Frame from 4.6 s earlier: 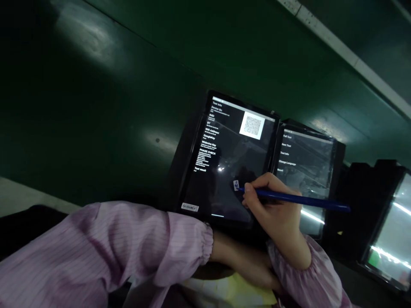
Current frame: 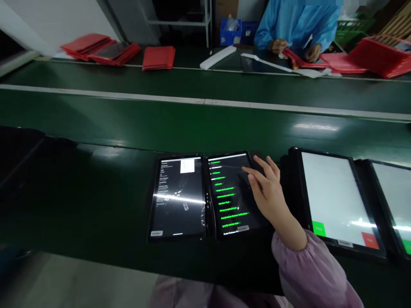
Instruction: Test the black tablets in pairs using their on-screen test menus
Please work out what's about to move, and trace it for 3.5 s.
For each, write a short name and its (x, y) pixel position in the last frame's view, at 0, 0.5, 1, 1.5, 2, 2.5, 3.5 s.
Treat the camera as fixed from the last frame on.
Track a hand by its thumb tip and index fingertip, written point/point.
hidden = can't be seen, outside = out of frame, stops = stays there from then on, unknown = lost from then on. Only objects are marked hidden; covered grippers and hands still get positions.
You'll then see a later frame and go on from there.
right hand: (249, 175)/(238, 168) (236, 181)/(226, 176) (204, 174)/(201, 164) (192, 182)/(193, 181) (188, 218)/(195, 224) (198, 224)/(193, 231) (176, 203)/(173, 190)

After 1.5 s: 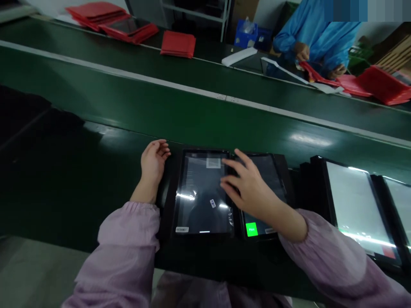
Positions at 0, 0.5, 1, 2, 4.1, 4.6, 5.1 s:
black tray with two tablets: (231, 195) (231, 195) (231, 195) (231, 195) outside outside outside
left hand: (158, 139)/(160, 144) (163, 143)/(165, 145) (162, 146)/(168, 146) (166, 147)/(171, 147) (269, 193)/(267, 201) (275, 190)/(262, 182) outside
right hand: (221, 180)/(218, 179) (223, 217)/(225, 222) (230, 223)/(223, 230) (205, 199)/(199, 186) unknown

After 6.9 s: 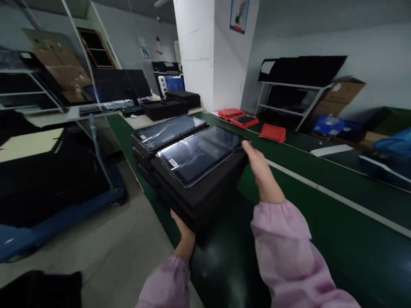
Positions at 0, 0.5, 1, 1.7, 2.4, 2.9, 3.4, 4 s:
black tray with two tablets: (189, 152) (224, 183) outside outside outside outside stops
right hand: (246, 142)/(240, 151) (283, 177)/(276, 181) outside outside outside outside outside outside

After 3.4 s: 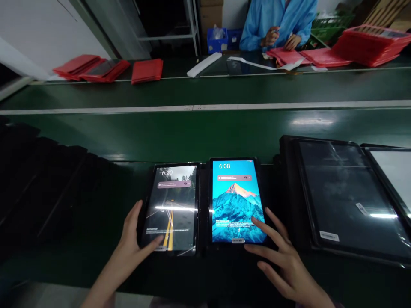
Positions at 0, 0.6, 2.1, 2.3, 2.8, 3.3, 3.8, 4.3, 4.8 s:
left hand: (157, 224)/(137, 199) (134, 213)/(138, 193) (147, 226)/(141, 187) (151, 227)/(144, 185) (137, 184)/(138, 171) (140, 162)/(144, 158) (143, 161)/(146, 158) stops
right hand: (257, 258)/(243, 246) (255, 237)/(245, 216) (232, 229)/(219, 224) (241, 225)/(226, 221) (254, 200)/(262, 179) (252, 179)/(247, 177) (252, 182)/(244, 182) (252, 185)/(243, 185) (225, 198)/(217, 198)

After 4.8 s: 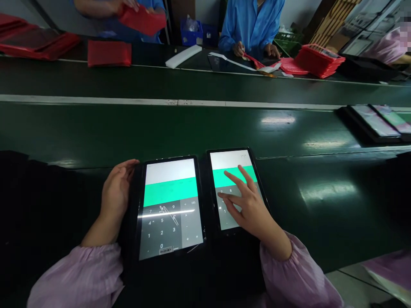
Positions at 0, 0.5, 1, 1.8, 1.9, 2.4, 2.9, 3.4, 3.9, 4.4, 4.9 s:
left hand: (129, 165)/(132, 162) (129, 166)/(132, 163) (129, 165)/(136, 163) (147, 185)/(150, 165) (150, 190)/(149, 164) (162, 207)/(154, 167) (155, 195)/(150, 164) (151, 185)/(150, 164) (148, 179)/(151, 166) (143, 178)/(146, 167) (143, 179)/(146, 167)
right hand: (230, 193)/(220, 194) (251, 176)/(241, 176) (251, 176)/(240, 175) (196, 195)/(189, 191) (197, 195)/(190, 192) (181, 212)/(171, 209) (198, 195)/(191, 191) (229, 175)/(222, 170) (269, 165)/(266, 165) (259, 173)/(251, 172) (229, 196)/(217, 194)

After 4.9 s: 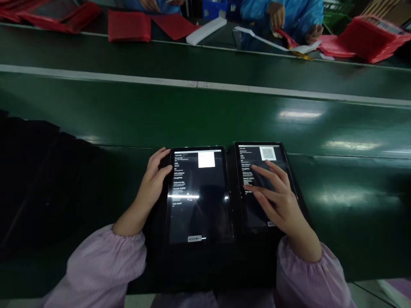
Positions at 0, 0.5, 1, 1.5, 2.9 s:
right hand: (256, 190)/(242, 186) (274, 178)/(259, 178) (266, 164)/(257, 156) (282, 165)/(269, 158) (275, 169)/(262, 164)

